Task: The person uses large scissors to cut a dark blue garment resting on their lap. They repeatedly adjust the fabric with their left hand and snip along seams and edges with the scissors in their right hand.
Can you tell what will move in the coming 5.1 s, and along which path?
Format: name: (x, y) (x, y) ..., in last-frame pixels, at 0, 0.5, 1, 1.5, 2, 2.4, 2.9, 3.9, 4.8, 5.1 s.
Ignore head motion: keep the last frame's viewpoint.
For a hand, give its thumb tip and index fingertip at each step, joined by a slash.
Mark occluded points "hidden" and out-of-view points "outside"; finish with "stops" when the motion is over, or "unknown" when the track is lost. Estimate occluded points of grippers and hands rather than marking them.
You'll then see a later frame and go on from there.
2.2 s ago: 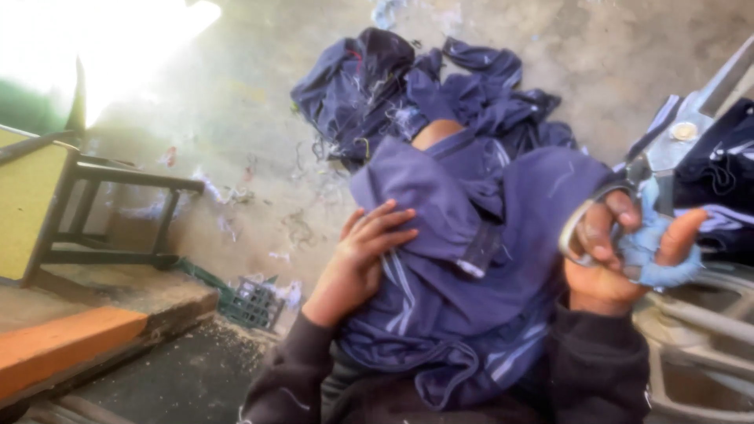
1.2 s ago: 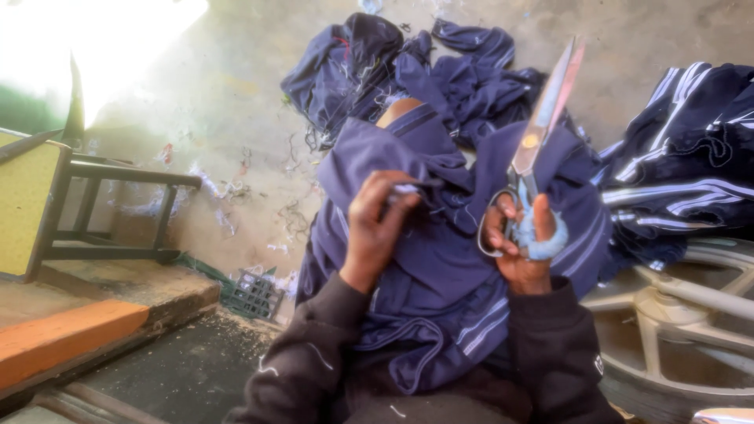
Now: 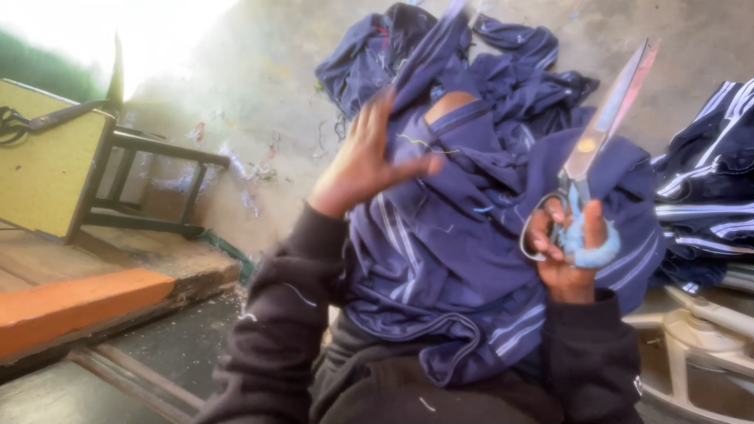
large scissors with blue-wrapped handle: (581, 161) (486, 102) (492, 110) (490, 111) (466, 134) (643, 133) outside (491, 287) (453, 204) (470, 199)
dark blue jacket with white stripes: (483, 236) (497, 222) (491, 209) (484, 212) (493, 202) (525, 203) (667, 184) (521, 224) stops
left hand: (437, 169)/(391, 111) (451, 82)/(448, 83) (376, 189)/(362, 167) (384, 164)/(379, 166) (377, 202)/(383, 207) (422, 212)/(431, 177) (528, 97)/(529, 32) (372, 153)/(371, 122) (385, 192)/(390, 169) (422, 145)/(422, 146)
right hand: (597, 207)/(557, 222) (518, 156)/(479, 178) (501, 151)/(478, 169) (500, 150)/(480, 168) (437, 234)/(457, 216) (563, 253)/(573, 227) outside (495, 374)/(507, 348) (453, 279)/(453, 268) (486, 273)/(462, 266)

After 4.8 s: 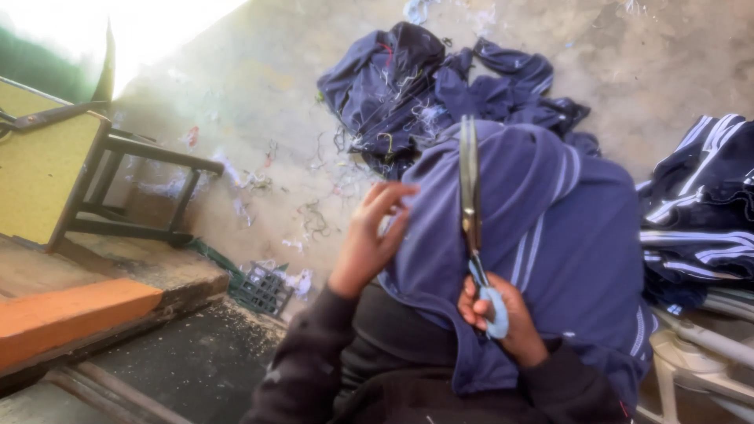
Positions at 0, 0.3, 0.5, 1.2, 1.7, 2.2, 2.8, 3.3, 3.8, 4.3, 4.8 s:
large scissors with blue-wrapped handle: (472, 230) (492, 226) (492, 223) (500, 220) (497, 228) (487, 246) (488, 237) (489, 195) (487, 223) (479, 240) (467, 215)
dark blue jacket with white stripes: (518, 253) (525, 251) (525, 247) (531, 247) (526, 252) (531, 251) (532, 252) (542, 245) (527, 254) (530, 253) (530, 248)
left hand: (411, 217)/(417, 194) (445, 171)/(445, 172) (423, 149)/(421, 149) (469, 165)/(475, 142) (460, 138)/(459, 140) (469, 138)/(467, 144) (461, 135)/(461, 139) (461, 137)/(465, 141) (444, 133)/(446, 134) (451, 133)/(452, 137) (446, 137)/(445, 139)
right hand: (473, 305)/(471, 294) (512, 303)/(480, 293) (516, 294)/(484, 289) (527, 293)/(493, 290) (536, 301)/(492, 298) (548, 309)/(505, 318) (554, 299)/(505, 309) (553, 230)/(495, 258) (555, 277)/(503, 296) (552, 295)/(502, 312) (522, 254)/(489, 282)

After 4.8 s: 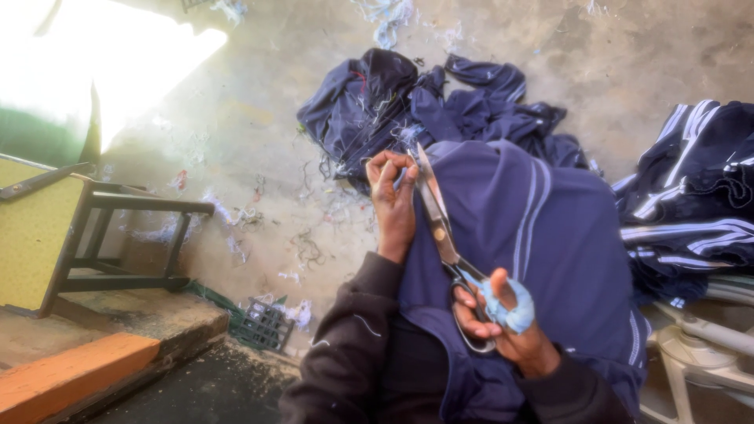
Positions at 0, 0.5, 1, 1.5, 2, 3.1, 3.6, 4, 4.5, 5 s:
large scissors with blue-wrapped handle: (443, 240) (475, 229) (474, 230) (473, 232) (470, 234) (475, 281) (481, 277) (481, 276) (501, 222) (484, 197)
dark blue jacket with white stripes: (518, 259) (519, 260) (517, 265) (528, 269) (530, 270) (528, 274) (529, 278) (527, 270) (495, 266) (496, 276)
left hand: (412, 167)/(413, 168) (440, 190)/(428, 171) (401, 170)/(406, 170) (432, 182)/(426, 181) (435, 185)/(426, 171) (442, 199)/(427, 183) (428, 196)/(423, 185) (395, 181)/(400, 182) (492, 309)/(482, 298) (427, 276)/(426, 272)
right hand: (499, 275)/(472, 306) (519, 272)/(493, 296) (519, 269)/(489, 295) (516, 270)/(486, 295) (513, 272)/(483, 298) (543, 332)/(503, 352) (547, 331)/(507, 350) (545, 331)/(506, 350) (593, 291)/(520, 309) (524, 232)/(483, 256)

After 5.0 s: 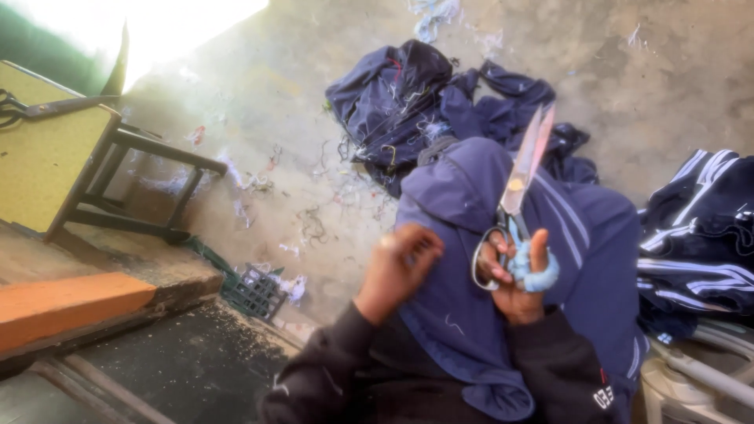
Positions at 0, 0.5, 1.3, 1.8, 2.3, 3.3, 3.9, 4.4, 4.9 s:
large scissors with blue-wrapped handle: (514, 194) (529, 211) (522, 207) (513, 207) (507, 192) (543, 197) (609, 254) (602, 231) (596, 223)
dark blue jacket with white stripes: (512, 271) (504, 261) (501, 256) (488, 248) (491, 231) (497, 237) (532, 229) (532, 229) (536, 210)
left hand: (446, 261)/(446, 257) (459, 173)/(494, 142) (383, 179)/(388, 176) (397, 157)/(390, 141) (393, 148)/(388, 128) (377, 135)/(370, 120) (408, 224)/(403, 192) (421, 145)/(419, 149) (458, 165)/(456, 145)
right hand: (547, 234)/(501, 251) (560, 264)/(513, 275) (542, 261)/(510, 273) (529, 262)/(504, 275) (525, 242)/(503, 259) (570, 259)/(532, 270) (630, 297)/(586, 305) (618, 275)/(582, 289) (612, 266)/(580, 282)

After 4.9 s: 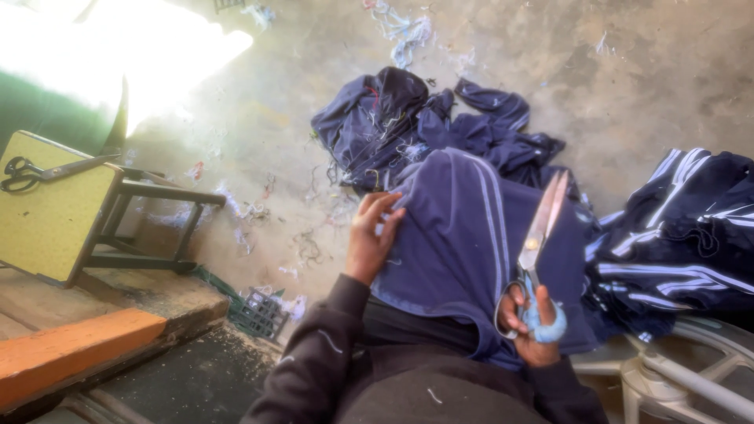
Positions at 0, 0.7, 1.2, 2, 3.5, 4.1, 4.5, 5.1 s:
large scissors with blue-wrapped handle: (530, 252) (530, 253) (527, 249) (492, 206) (493, 221) (466, 324) (462, 330) (448, 314)
dark blue jacket with white stripes: (471, 247) (476, 247) (470, 246) (463, 232) (476, 237) (482, 235) stops
left hand: (402, 213)/(399, 196) (413, 207)/(410, 209) (372, 196)/(376, 190) (359, 194)/(355, 189) (401, 257)/(401, 255) (386, 254)/(389, 259) stops
right hand: (543, 291)/(520, 304) (542, 290)/(521, 304) (540, 289)/(520, 304) (503, 250)/(488, 266) (493, 263)/(486, 276) (534, 360)/(516, 379) (527, 367)/(517, 387) (505, 339)/(497, 370)

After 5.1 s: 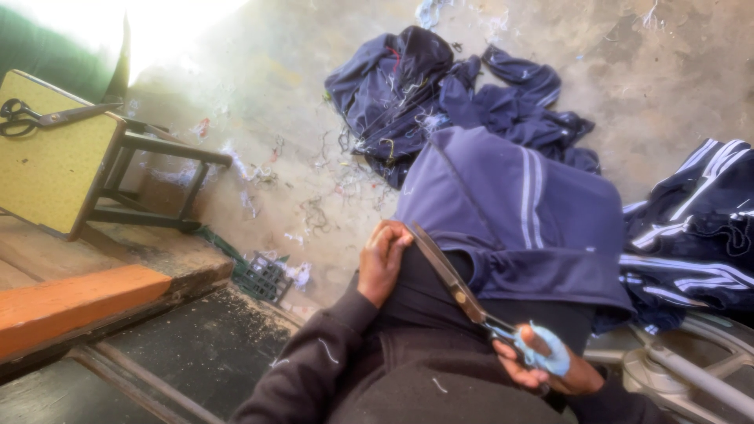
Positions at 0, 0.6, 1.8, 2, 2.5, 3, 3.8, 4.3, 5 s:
large scissors with blue-wrapped handle: (465, 302) (531, 242) (634, 302) (623, 306) (629, 314) (689, 279) (635, 221) (629, 213) (526, 302)
dark blue jacket with white stripes: (509, 221) (517, 223) (495, 253) (518, 248) (507, 249) (522, 265) (512, 237) (513, 230) (514, 237)
left hand: (407, 235)/(406, 240) (438, 262)/(440, 217) (337, 273)/(332, 285) (372, 266)/(404, 262) (489, 326)/(522, 330) (477, 338)/(494, 345) (525, 234)/(525, 216) (519, 229)/(512, 229) (477, 205)/(475, 208)
right hand: (526, 332)/(512, 362) (575, 318)/(549, 321) (565, 345)/(587, 345) (565, 334)/(588, 339) (558, 349)/(580, 352) (601, 322)/(622, 326) (574, 250)/(579, 255) (565, 247)/(573, 249) (578, 367)/(538, 368)

